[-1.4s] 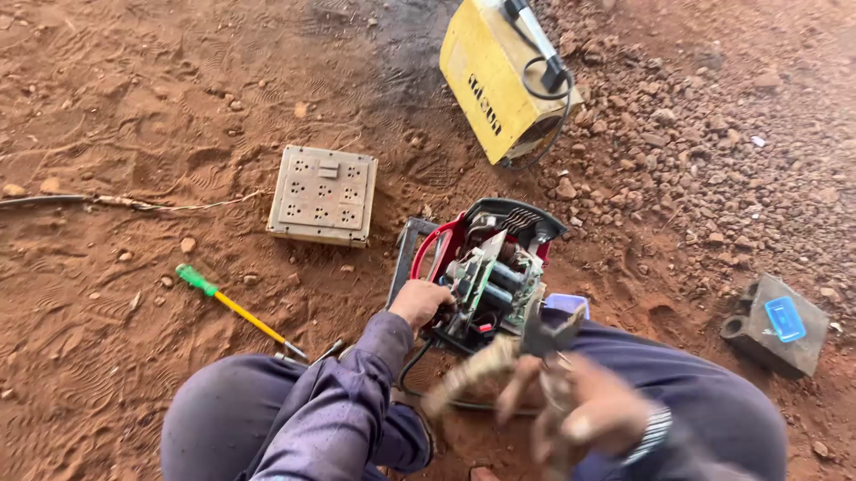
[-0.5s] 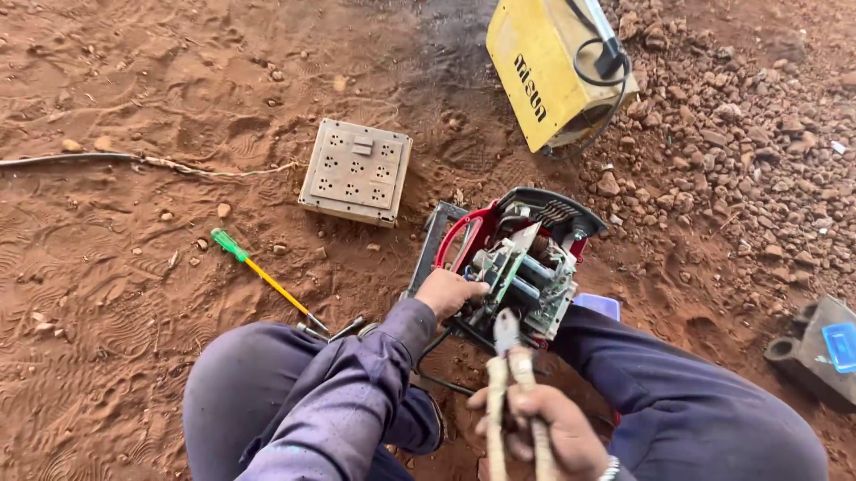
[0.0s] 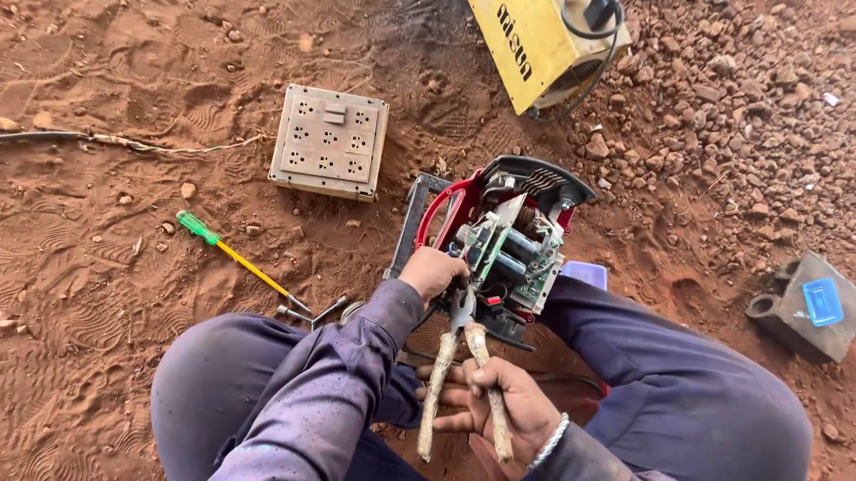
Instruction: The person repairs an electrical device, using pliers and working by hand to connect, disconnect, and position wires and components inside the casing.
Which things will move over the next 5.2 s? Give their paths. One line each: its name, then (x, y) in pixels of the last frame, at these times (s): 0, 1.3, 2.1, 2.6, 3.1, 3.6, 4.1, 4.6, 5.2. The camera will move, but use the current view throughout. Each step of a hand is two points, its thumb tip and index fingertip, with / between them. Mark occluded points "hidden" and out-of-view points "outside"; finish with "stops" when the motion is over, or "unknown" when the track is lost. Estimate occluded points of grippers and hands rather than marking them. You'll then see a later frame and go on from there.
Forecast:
pliers with worn pale handles: (463, 358) (474, 355) (476, 355) (461, 364) (783, 89) (563, 319) (499, 345) (451, 394) (468, 371)
left hand: (466, 269)/(463, 276) (468, 272)/(469, 275) (467, 272)/(468, 276) (463, 270)/(463, 278) (461, 283)/(459, 285) (462, 268)/(463, 275) (452, 263)/(453, 275) (457, 244)/(457, 232) (447, 221)/(453, 224)
right hand: (476, 376)/(436, 355) (488, 356)/(456, 348) (486, 359)/(449, 353) (488, 393)/(443, 367) (811, 191)/(744, 130) (579, 348)/(556, 335) (504, 374)/(487, 361) (476, 419)/(484, 404) (503, 315)/(490, 306)

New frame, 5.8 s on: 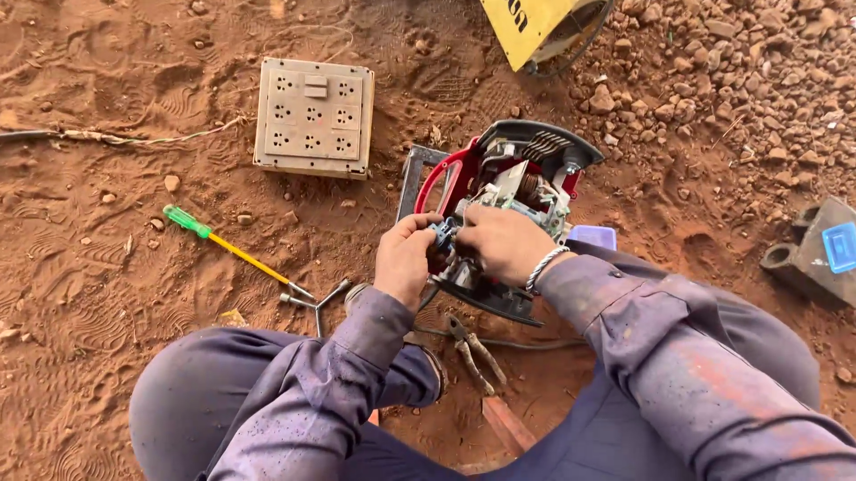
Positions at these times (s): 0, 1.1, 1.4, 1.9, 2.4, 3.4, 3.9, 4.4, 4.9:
small electrical component with blue wires: (444, 235) (448, 243) (451, 248) (450, 248) (436, 251) (450, 246) stops
left hand: (432, 230)/(443, 220) (448, 249)/(447, 243) (448, 261)/(446, 254) (446, 254)/(447, 253) (429, 242)/(442, 236) (448, 263)/(449, 252) stops
right hand: (481, 259)/(467, 244) (469, 252)/(468, 244) stops

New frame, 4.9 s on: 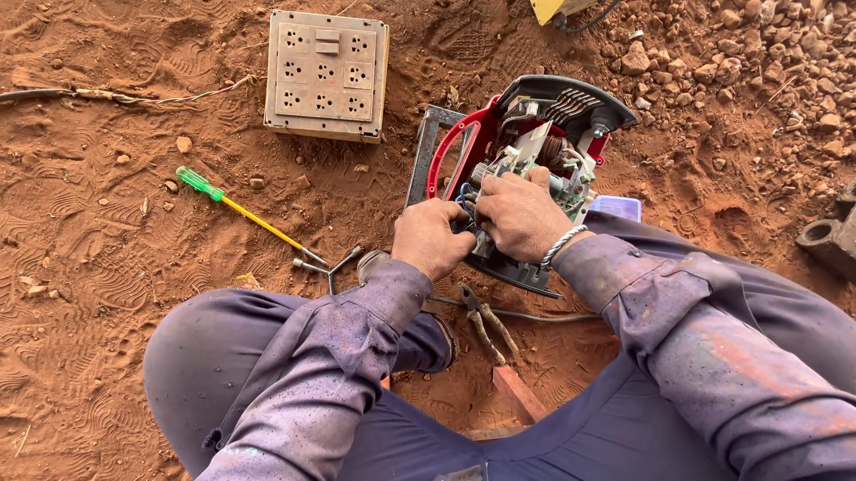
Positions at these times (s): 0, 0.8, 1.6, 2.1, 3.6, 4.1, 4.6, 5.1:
small electrical component with blue wires: (467, 218) (468, 218) (471, 222) (473, 220) (469, 204) stops
left hand: (470, 236)/(467, 222) (471, 231)/(464, 215) (473, 230)/(465, 217) (472, 233)/(463, 219) (470, 217)/(468, 218) stops

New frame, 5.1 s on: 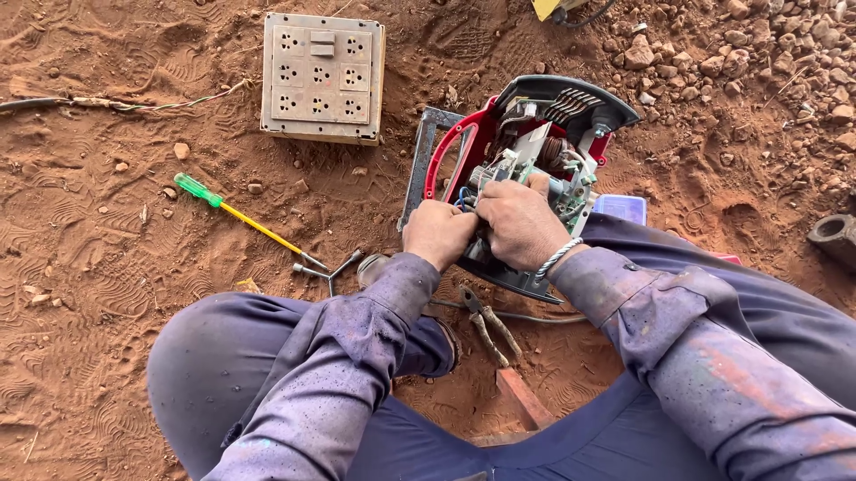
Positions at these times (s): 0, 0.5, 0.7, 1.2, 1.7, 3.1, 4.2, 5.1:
small electrical component with blue wires: (468, 208) (461, 222) (461, 223) (464, 223) (461, 227) (465, 224) (463, 222) (469, 225)
left hand: (471, 218)/(467, 233) (446, 205)/(459, 221) (455, 212)/(466, 208) (462, 228)/(465, 217) (466, 216)/(456, 216) (460, 240)/(457, 222) (468, 233)/(463, 212) (463, 246)/(466, 215)

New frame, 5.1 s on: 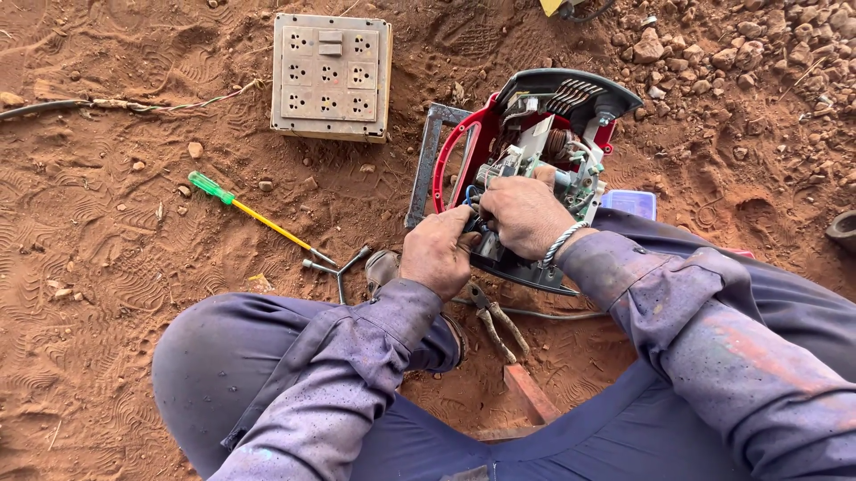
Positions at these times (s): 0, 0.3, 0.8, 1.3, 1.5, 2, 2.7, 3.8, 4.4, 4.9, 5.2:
left hand: (467, 238)/(470, 207) (474, 232)/(469, 206) (466, 240)/(473, 211) (478, 235)/(476, 215) (477, 230)/(473, 216) (482, 213)/(477, 217) (482, 221)/(479, 226) (479, 228)/(470, 233) (470, 239)/(474, 236) (475, 208)/(461, 227) (479, 215)/(473, 226)
right hand: (499, 221)/(495, 218) (498, 221)/(497, 218) (497, 224)/(497, 218) (499, 223)/(499, 220) (500, 220)/(493, 209) (501, 213)/(487, 205) (496, 215)/(491, 207) (488, 230)/(478, 225) (496, 238)/(481, 223) (493, 217)/(481, 210) (498, 230)/(490, 220)

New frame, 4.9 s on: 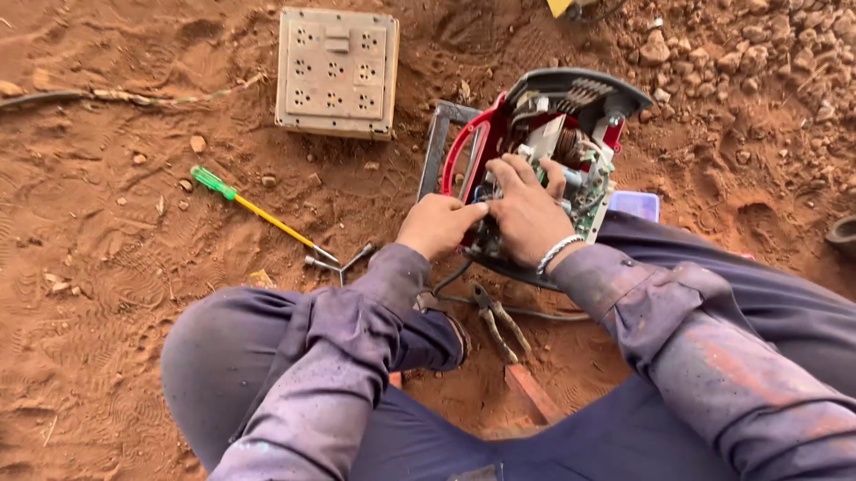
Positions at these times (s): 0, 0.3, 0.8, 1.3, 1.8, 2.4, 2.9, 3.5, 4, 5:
left hand: (481, 209)/(467, 228) (485, 216)/(479, 227) (486, 229)/(486, 242) (483, 231)/(484, 244) (482, 234)/(473, 234) (479, 233)/(479, 233) (488, 238)/(486, 245) (479, 238)/(477, 242) (487, 231)/(481, 245) (489, 225)/(491, 233)
right hand: (499, 219)/(487, 211) (504, 231)/(496, 221) (504, 229)/(494, 221) (505, 232)/(493, 221) (499, 232)/(490, 221) (502, 235)/(492, 222) (503, 233)/(493, 225) (503, 231)/(495, 225) (503, 231)/(495, 228) (518, 230)/(497, 222)

